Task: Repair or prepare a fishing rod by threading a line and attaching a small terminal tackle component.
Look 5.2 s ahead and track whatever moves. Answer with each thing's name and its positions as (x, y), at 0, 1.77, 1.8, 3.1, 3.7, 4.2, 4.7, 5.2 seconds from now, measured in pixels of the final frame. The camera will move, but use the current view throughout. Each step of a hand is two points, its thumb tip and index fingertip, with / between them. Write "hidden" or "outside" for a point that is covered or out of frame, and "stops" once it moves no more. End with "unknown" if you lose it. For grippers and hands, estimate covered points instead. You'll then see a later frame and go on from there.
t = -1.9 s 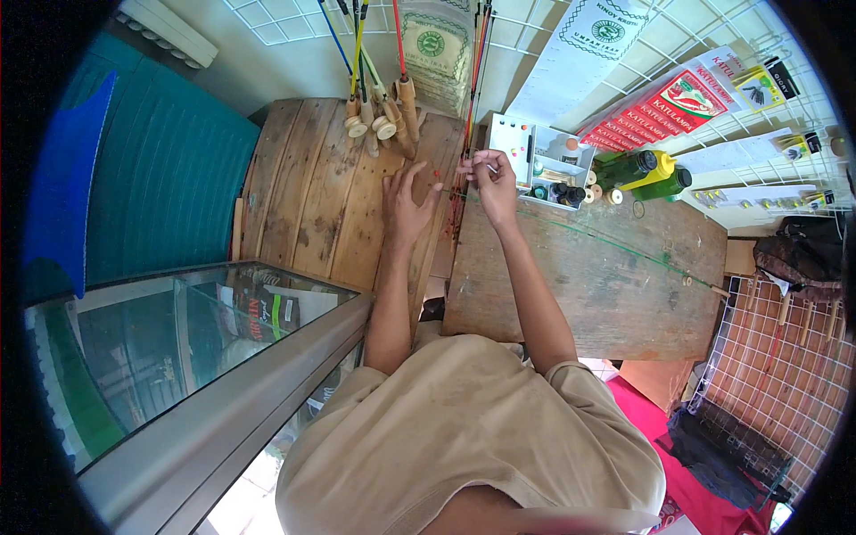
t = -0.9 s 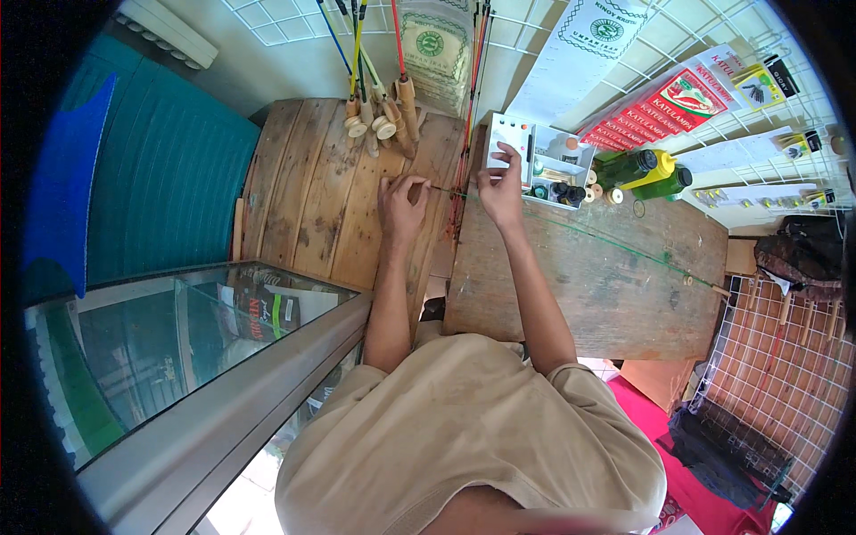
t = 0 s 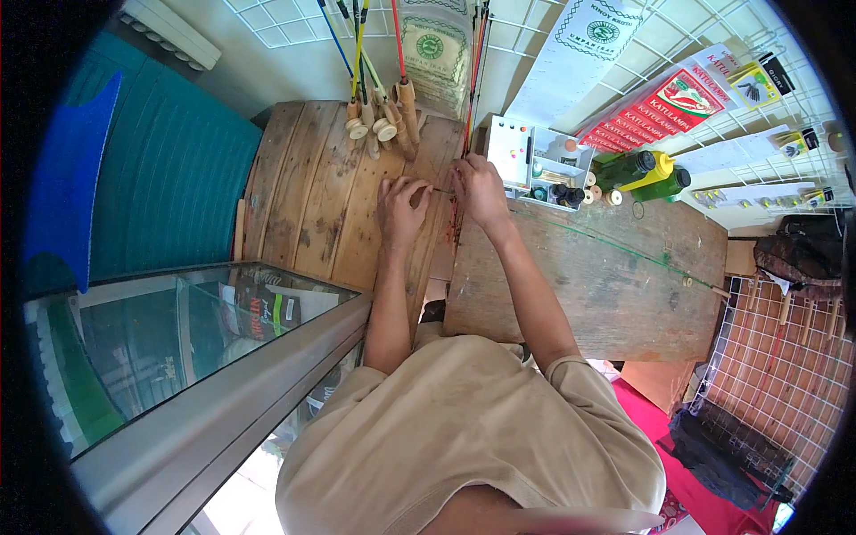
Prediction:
left hand: (427, 190)/(425, 185) (432, 177)/(434, 169) (429, 177)/(430, 169) (445, 177)/(446, 165) (434, 180)/(436, 171) (438, 192)/(440, 180) (419, 194)/(421, 188) (417, 197)/(420, 191)
right hand: (455, 176)/(455, 168) (478, 185)/(472, 179) (480, 186)/(473, 179) (463, 177)/(462, 172) (454, 180)/(454, 175) (450, 192)/(450, 186) (447, 201)/(445, 192) (449, 202)/(447, 194)

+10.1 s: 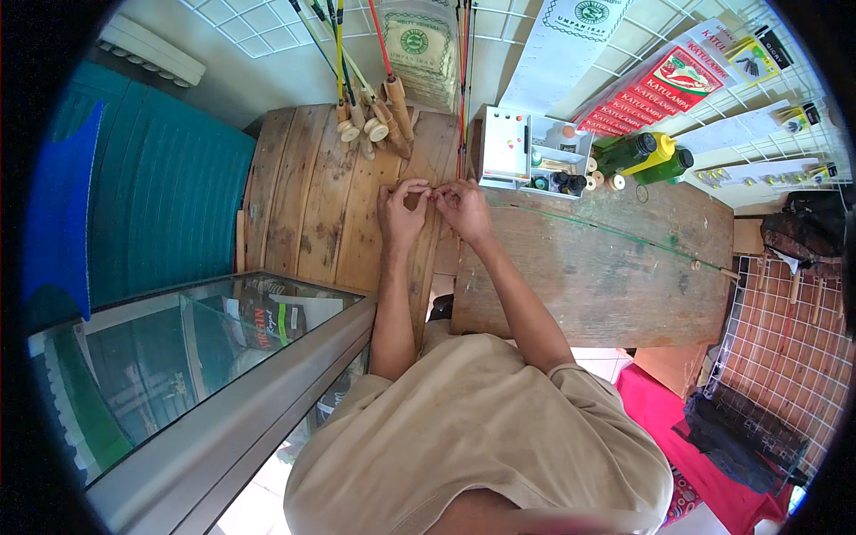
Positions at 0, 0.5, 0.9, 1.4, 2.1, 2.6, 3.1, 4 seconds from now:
left hand: (427, 192)/(424, 181) (437, 194)/(432, 183) (438, 193)/(435, 179) (475, 195)/(476, 176) (508, 204)/(512, 197) (515, 204)/(519, 195) stops
right hand: (438, 199)/(440, 195) (447, 195)/(454, 188) (474, 186)/(480, 182) (503, 203)/(511, 197) (525, 211)/(531, 204) (535, 210)/(540, 207) (532, 209)/(539, 204) (526, 209)/(532, 205)

